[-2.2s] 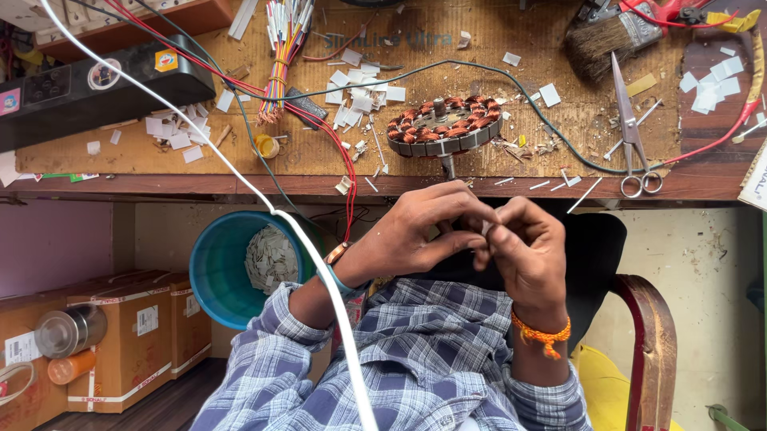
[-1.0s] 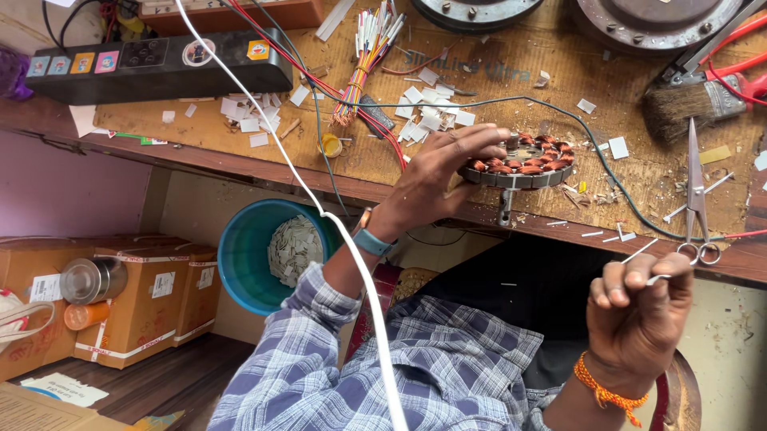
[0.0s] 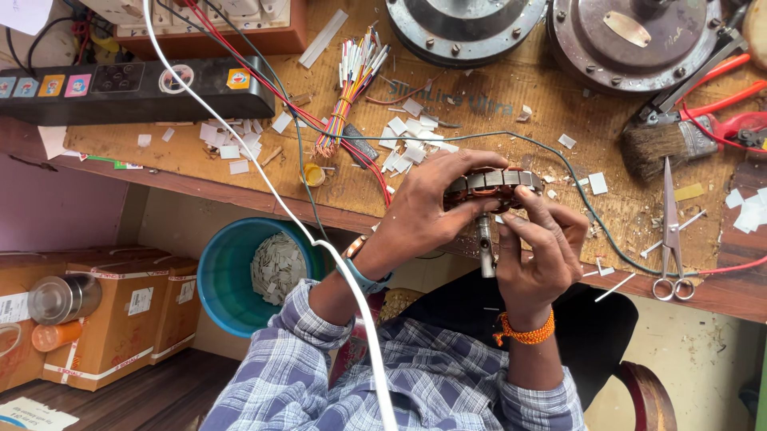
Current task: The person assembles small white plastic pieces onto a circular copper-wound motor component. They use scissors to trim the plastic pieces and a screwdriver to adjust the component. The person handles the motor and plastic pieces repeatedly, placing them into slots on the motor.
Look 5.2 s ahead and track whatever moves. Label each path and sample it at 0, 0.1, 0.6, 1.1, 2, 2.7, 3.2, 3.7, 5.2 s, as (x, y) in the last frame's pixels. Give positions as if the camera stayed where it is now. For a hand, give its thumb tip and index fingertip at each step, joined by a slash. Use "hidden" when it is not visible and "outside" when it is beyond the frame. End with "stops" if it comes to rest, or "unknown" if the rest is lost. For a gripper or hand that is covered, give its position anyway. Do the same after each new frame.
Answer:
copper-wound motor stator with shaft: (493, 187) (494, 185) (495, 190) (504, 192) (495, 201) (498, 201) (496, 205) (489, 201) (508, 198)
small white plastic piece: (500, 218) (500, 214) (499, 223) (529, 201) (528, 207) (528, 209) (524, 211) (511, 209) hidden
left hand: (495, 204)/(503, 156) (498, 203)/(504, 157) (509, 205)/(520, 167) (516, 214)/(527, 173) (513, 221)/(525, 180) (515, 220)/(528, 182) (514, 220)/(526, 186) (501, 212)/(510, 182) (515, 220)/(513, 180)
right hand: (499, 217)/(507, 216) (502, 213)/(510, 208) (504, 217)/(514, 217) (534, 196)/(544, 199) (536, 205)/(547, 205) (535, 207)/(547, 207) (530, 210)/(542, 215) (517, 212)/(525, 213) (532, 208)/(524, 202)

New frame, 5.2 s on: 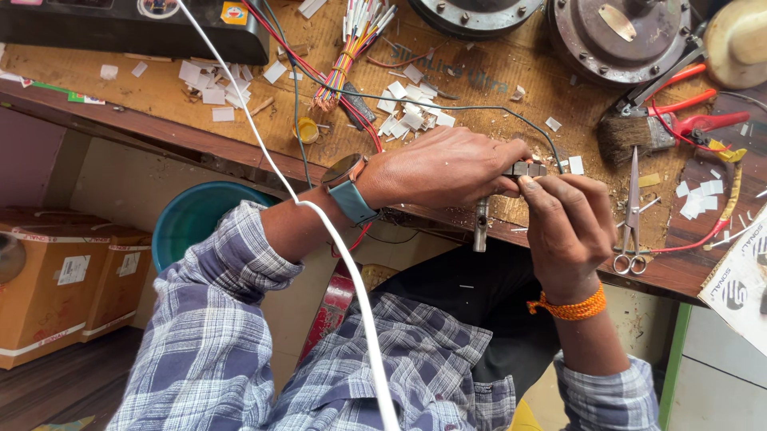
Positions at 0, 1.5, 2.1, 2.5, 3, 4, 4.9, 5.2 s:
copper-wound motor stator with shaft: (509, 172) (479, 203) (477, 207) (484, 203) (471, 213) (477, 214) (543, 189) (507, 170)
left hand: (514, 195)/(514, 156) (496, 233)/(502, 179) (503, 227)/(512, 195) (507, 229)/(522, 193) (490, 246)/(493, 205) (482, 232)/(494, 197) (536, 223)/(593, 177) (448, 243)/(455, 232)
right hand: (532, 183)/(528, 176) (492, 220)/(514, 181) (497, 224)/(519, 181) (506, 220)/(530, 180) (489, 242)/(511, 204) (492, 227)/(511, 202) (680, 292)/(677, 284) (607, 199)/(609, 187)

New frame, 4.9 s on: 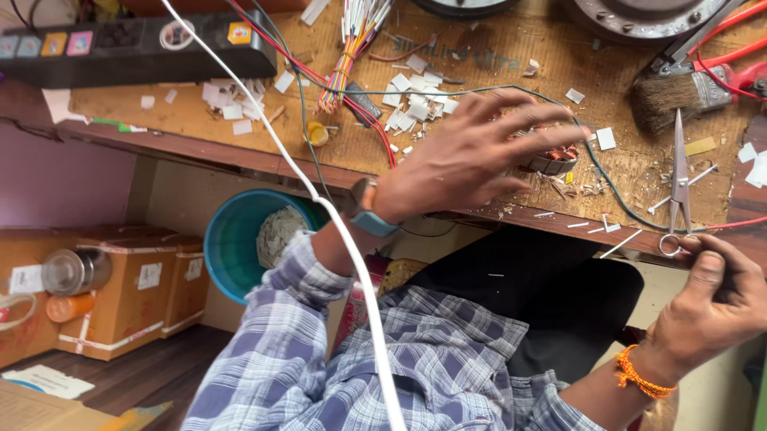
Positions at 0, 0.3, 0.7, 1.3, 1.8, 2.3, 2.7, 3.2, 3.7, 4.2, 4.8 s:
copper-wound motor stator with shaft: (542, 153) (501, 139) stops
steel scissors: (679, 188) (679, 188) (679, 188) (679, 188) (679, 188) (681, 183) (682, 218) (544, 300) (542, 295) (655, 301) (618, 291)
small white plastic piece: (605, 139) (605, 139) (583, 143) (534, 294) (545, 287) (579, 299) (560, 254) (565, 252) (558, 252) (553, 262) (539, 278)
left hand: (525, 193)/(573, 134) (434, 230)/(437, 217) (486, 327)/(488, 303) (514, 294)/(512, 285) (526, 295)/(532, 282) (542, 307)/(553, 299) (529, 245)/(534, 245) (539, 247)/(538, 244) (534, 240)/(531, 243) (521, 266)/(550, 235) (525, 287)/(524, 276)
right hand: (714, 244)/(709, 234) (614, 152)/(613, 138) (589, 144)/(596, 138) (532, 288)/(535, 285) (520, 282)/(535, 284) (660, 229)/(682, 232) (649, 269)/(686, 239) (508, 363)/(487, 308) (503, 350)/(495, 320) (554, 309)/(564, 276) (530, 291)/(541, 279)

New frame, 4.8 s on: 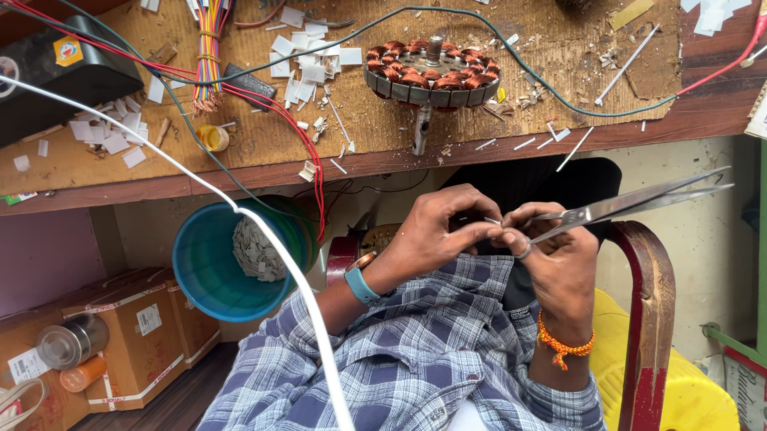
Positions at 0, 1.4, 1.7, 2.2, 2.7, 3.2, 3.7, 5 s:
steel scissors: (580, 215) (481, 237) (477, 234) (476, 233) (534, 211) (461, 229) (464, 228) (585, 71)
small white plastic piece: (493, 221) (472, 191) (466, 187) (459, 185) (455, 173) (454, 183) (459, 183) (443, 195)
left hand: (496, 230)/(493, 220) (468, 183)/(471, 179) (464, 178)/(466, 177) (455, 175)/(458, 175) (450, 170)/(445, 159) (444, 181)/(451, 176) (448, 179)/(454, 175) (428, 196)/(434, 190)
right hand: (505, 232)/(515, 216) (469, 309)/(455, 256) (466, 304)/(456, 256) (465, 294)/(460, 269) (487, 265)/(482, 216) (441, 300)/(440, 252) (444, 302)/(444, 261) (569, 153)/(574, 118)

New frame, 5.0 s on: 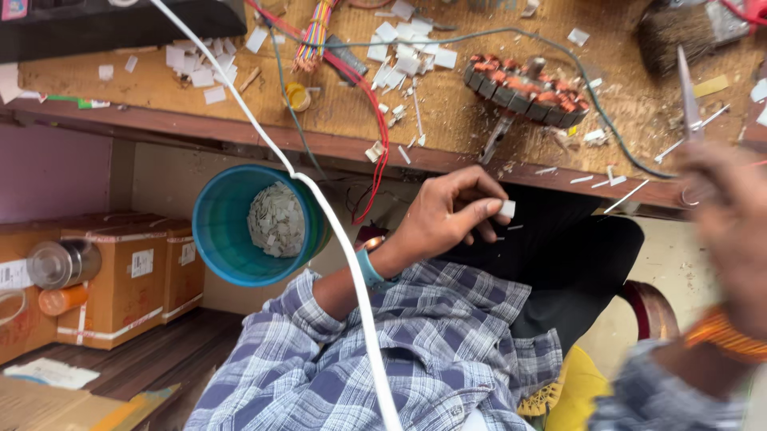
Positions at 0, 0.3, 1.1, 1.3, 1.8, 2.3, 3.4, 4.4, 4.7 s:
small white plastic piece: (507, 208) (520, 217) (535, 202) (535, 202) (523, 191) (539, 203) (537, 228) (516, 208) (522, 215)
left hand: (494, 205)/(498, 202) (511, 217)/(510, 211) (526, 206)/(526, 201) (527, 206)/(529, 197) (519, 203)/(522, 183) (524, 204)/(530, 195) (528, 227)/(527, 223) (519, 221)/(515, 205) (481, 241)/(510, 224)
right hand: (642, 197)/(657, 167) (522, 221)/(528, 208) (541, 203)/(553, 198) (541, 200)/(546, 193) (533, 190)/(532, 190) (536, 200)/(543, 193) (534, 226)/(553, 220) (518, 212)/(530, 204) (520, 227)/(519, 224)

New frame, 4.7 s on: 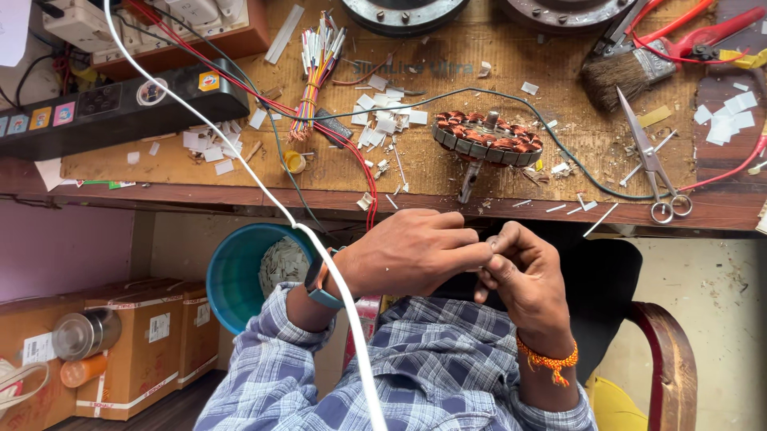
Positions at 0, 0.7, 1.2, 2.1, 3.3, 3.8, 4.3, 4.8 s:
copper-wound motor stator with shaft: (487, 139) (493, 137) (498, 144) (493, 147) (490, 155) (485, 156) (482, 170) (503, 168)
small white plastic piece: (491, 245) (561, 220) (517, 176) (505, 180) (507, 156) (498, 160) (489, 178) (512, 179)
left hand: (457, 273)/(479, 255) (480, 155)/(541, 123) (504, 166)/(509, 63) (498, 158)/(505, 115) (504, 170)/(508, 130) (496, 173)/(504, 117) (481, 183)/(500, 146) (509, 185)/(513, 151)
right hand: (492, 257)/(492, 254) (564, 230)/(563, 225) (522, 172)/(530, 172) (504, 179)/(519, 173) (516, 158)/(521, 152) (511, 162)/(512, 162) (499, 176)/(503, 178) (523, 176)/(521, 180)

